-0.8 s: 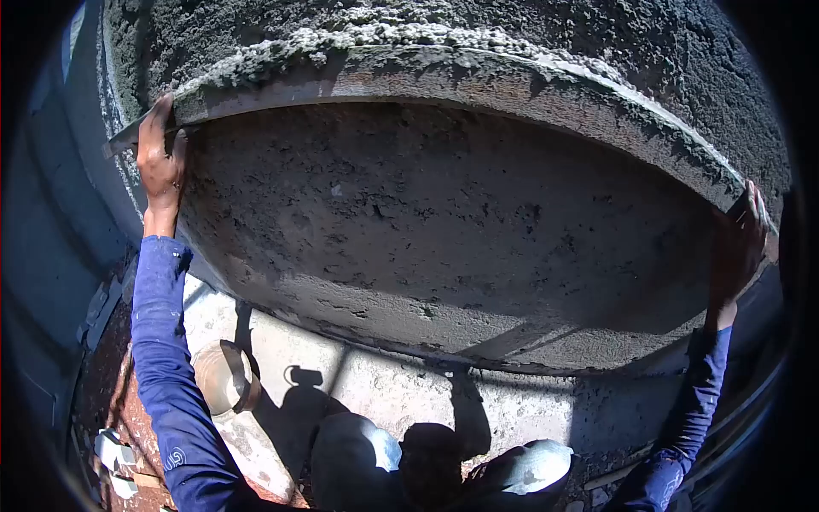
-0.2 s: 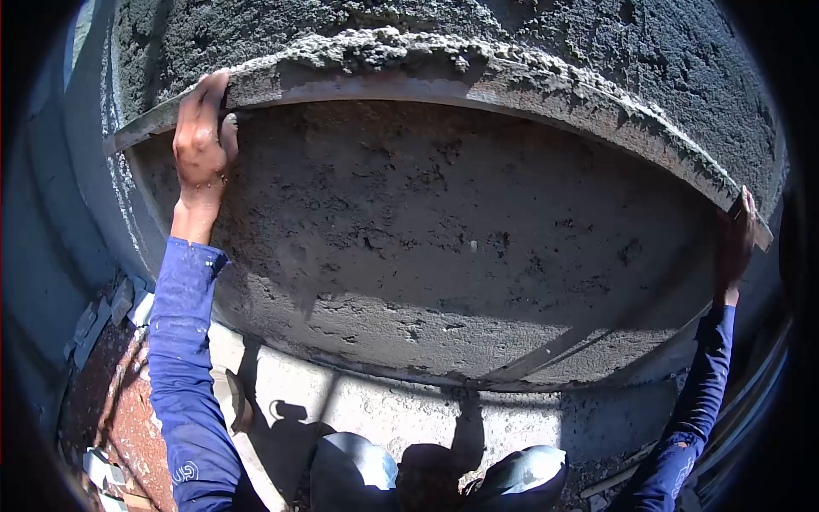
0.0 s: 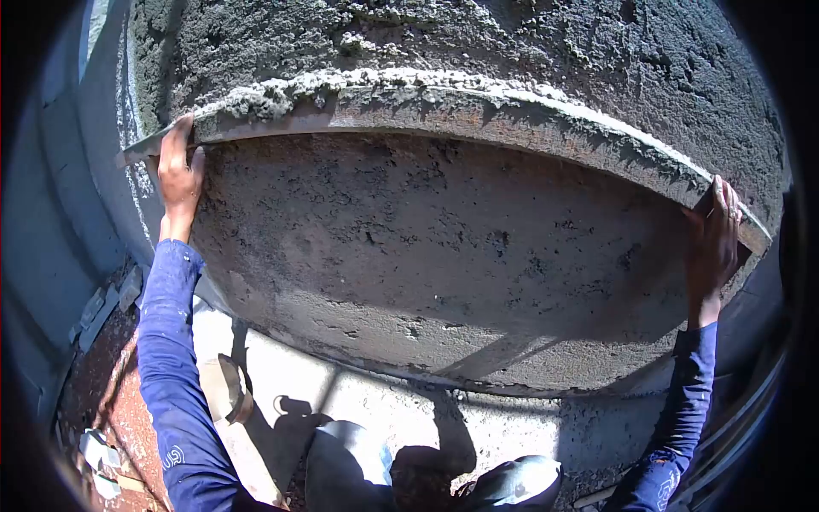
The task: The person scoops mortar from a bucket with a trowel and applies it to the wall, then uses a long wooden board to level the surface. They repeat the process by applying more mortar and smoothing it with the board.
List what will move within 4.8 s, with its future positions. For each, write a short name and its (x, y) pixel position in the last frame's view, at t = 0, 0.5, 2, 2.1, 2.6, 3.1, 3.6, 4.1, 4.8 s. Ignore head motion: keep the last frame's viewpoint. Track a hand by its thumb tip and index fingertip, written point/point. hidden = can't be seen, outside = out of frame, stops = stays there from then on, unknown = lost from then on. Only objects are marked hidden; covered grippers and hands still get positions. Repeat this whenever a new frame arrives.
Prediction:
long wooden screed board: (458, 113) (424, 43) outside hidden hidden hidden hidden hidden hidden
left hand: (194, 147)/(189, 115) (259, 74)/(268, 32) unknown
right hand: (700, 207)/(719, 178) (752, 216)/(762, 195) unknown

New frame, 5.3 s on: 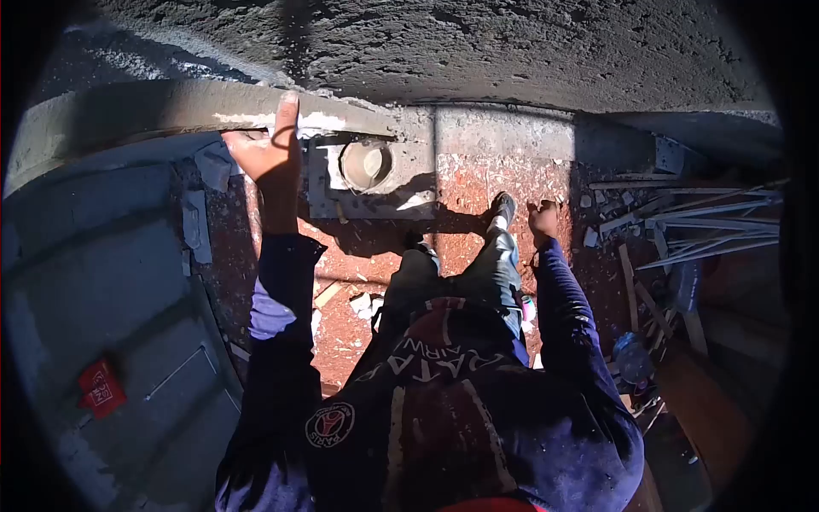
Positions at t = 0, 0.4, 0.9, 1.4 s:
long wooden screed board: (192, 108) (193, 121) (82, 315) (70, 240)
left hand: (296, 99)/(250, 87) (276, 119)/(253, 112) (37, 375)/(27, 335) (64, 241)/(57, 238)
right hand: (526, 207)/(538, 205) (539, 329)/(538, 330) (556, 192)/(553, 190) (427, 250)/(432, 247)

